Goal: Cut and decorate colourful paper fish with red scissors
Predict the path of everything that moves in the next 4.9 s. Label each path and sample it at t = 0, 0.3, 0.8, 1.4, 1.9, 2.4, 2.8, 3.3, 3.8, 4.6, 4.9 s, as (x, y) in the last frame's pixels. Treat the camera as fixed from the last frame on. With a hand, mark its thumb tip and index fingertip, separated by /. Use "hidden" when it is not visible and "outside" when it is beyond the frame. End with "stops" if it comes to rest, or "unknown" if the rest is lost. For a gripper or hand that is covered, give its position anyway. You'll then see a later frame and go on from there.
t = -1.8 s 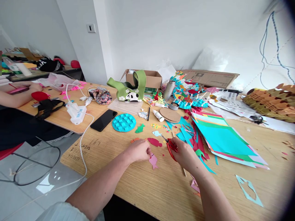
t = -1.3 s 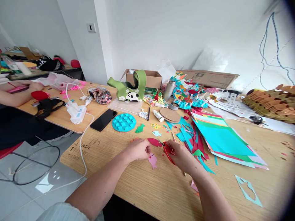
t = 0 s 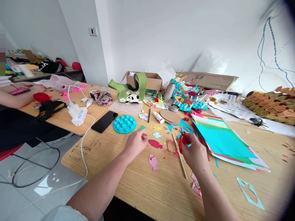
red-handled scissors: (183, 139) (183, 139) (201, 139) (217, 142) (218, 145) (173, 162) (157, 167) (156, 167) (174, 158) (174, 164) (174, 162)
left hand: (146, 139)/(146, 137) (136, 125)/(133, 119) (132, 123)/(128, 118) (135, 124)/(132, 119) (140, 126)/(136, 120) (149, 147)/(158, 144) (150, 154)/(158, 150) (150, 154)/(158, 150) (150, 155)/(160, 149) stops
right hand: (179, 140)/(181, 140) (182, 140)/(183, 139) (194, 135)/(201, 136) (204, 135)/(212, 141) (206, 136)/(216, 144) (170, 157)/(171, 152) (156, 164)/(156, 162) (155, 165)/(153, 163) (172, 159)/(170, 155) (172, 163)/(170, 161) (171, 161)/(169, 157)

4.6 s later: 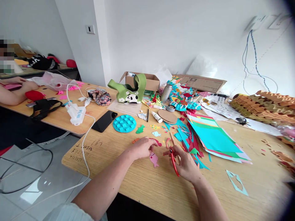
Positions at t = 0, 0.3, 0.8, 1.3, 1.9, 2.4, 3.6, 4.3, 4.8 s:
red-handled scissors: (173, 160) (174, 158) (262, 174) (228, 202) stops
left hand: (151, 152)/(160, 146) (151, 152)/(160, 146) (151, 150)/(158, 146) (150, 135)/(151, 128) (145, 128)/(144, 121) (147, 128)/(145, 121) (144, 128)/(145, 123) (144, 126)/(140, 118) (143, 126)/(141, 119)
right hand: (172, 159)/(170, 157) (171, 158)/(170, 154) (235, 161)/(244, 164) (218, 192)/(221, 191) (216, 190)/(222, 193) (220, 191)/(227, 195) stops

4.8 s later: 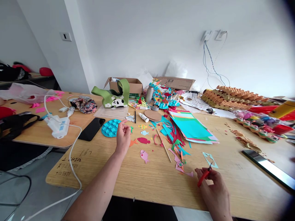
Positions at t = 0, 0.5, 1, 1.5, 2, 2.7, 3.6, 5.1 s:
red-handled scissors: (205, 175) (205, 175) (206, 175) (206, 175) (208, 176) (206, 175) (179, 141) (178, 134)
green paper scrap: (176, 143) (176, 143) (176, 143) (176, 143) (176, 143) (176, 143) (180, 144) (155, 136)
left hand: (131, 127)/(128, 121) (128, 126)/(128, 122) (130, 126)/(127, 121) (126, 125)/(124, 120) (125, 124)/(123, 121) (127, 125)/(125, 122) (129, 126)/(127, 124) (148, 140)/(144, 141)
right hand: (196, 169)/(202, 171) (196, 169)/(203, 171) (196, 170)/(202, 171) (195, 170)/(202, 171) (198, 170)/(205, 171) (195, 168)/(202, 169) (179, 142)/(177, 138) (171, 133)/(174, 130)

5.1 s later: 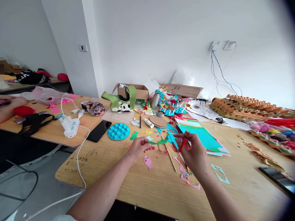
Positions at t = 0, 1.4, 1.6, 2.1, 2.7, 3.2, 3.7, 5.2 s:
red-handled scissors: (184, 142) (185, 137) (193, 137) (188, 137) (162, 146) (164, 143) (161, 142) (163, 141)
green paper scrap: (160, 142) (136, 117) (135, 117) (142, 120) (160, 134) (161, 135) (159, 134) (158, 134)
left hand: (153, 145)/(149, 146) (132, 127)/(130, 129) (131, 126)/(129, 129) (137, 129)/(134, 132) (151, 141)/(149, 142) (153, 144)/(152, 142) (152, 143)/(150, 142) (152, 144)/(151, 145)
right hand: (177, 140)/(179, 138) (175, 132)/(182, 136) (183, 130)/(191, 135) (176, 132)/(182, 136) (154, 142)/(159, 140) (157, 140)/(161, 140) stops

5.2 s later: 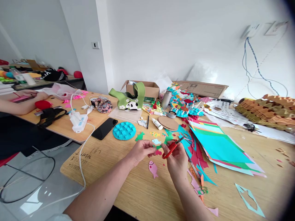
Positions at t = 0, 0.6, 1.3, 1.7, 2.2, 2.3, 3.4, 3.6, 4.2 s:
red-handled scissors: (172, 148) (162, 156) (162, 159) stops
green paper scrap: (167, 139) (155, 137) (155, 141) (156, 144) (159, 145) (159, 145) (160, 146) (160, 146) (160, 144)
left hand: (158, 150)/(157, 151) (150, 139)/(148, 142) (151, 142)/(147, 144) (152, 145)/(147, 146) (151, 147)/(148, 148) (151, 147)/(148, 147) (152, 146)/(150, 146) stops
right hand: (163, 144)/(169, 144) (153, 155)/(158, 160) (151, 162)/(158, 169) (152, 160)/(158, 168) (152, 159)/(158, 168) (152, 160)/(157, 168) (152, 159)/(158, 167) (152, 158)/(157, 167) (152, 157)/(157, 166)

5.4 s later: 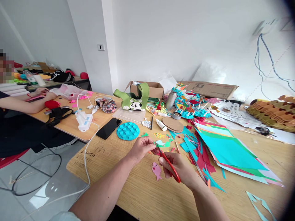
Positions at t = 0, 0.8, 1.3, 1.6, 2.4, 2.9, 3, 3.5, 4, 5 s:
red-handled scissors: (167, 161) (167, 160) (166, 160) (166, 162) (163, 159) stops
green paper scrap: (164, 144) (163, 145) (163, 145) (162, 146) (155, 140) stops
left hand: (158, 146)/(154, 147) (158, 146)/(154, 147) (156, 144)/(155, 146) (156, 147)/(155, 148) (154, 141)/(152, 142) (156, 141)/(154, 144) stops
right hand: (155, 161)/(162, 168) (155, 163)/(164, 168) (156, 162)/(166, 168) (155, 162)/(165, 168) (154, 156)/(157, 166) (153, 153)/(154, 163) stops

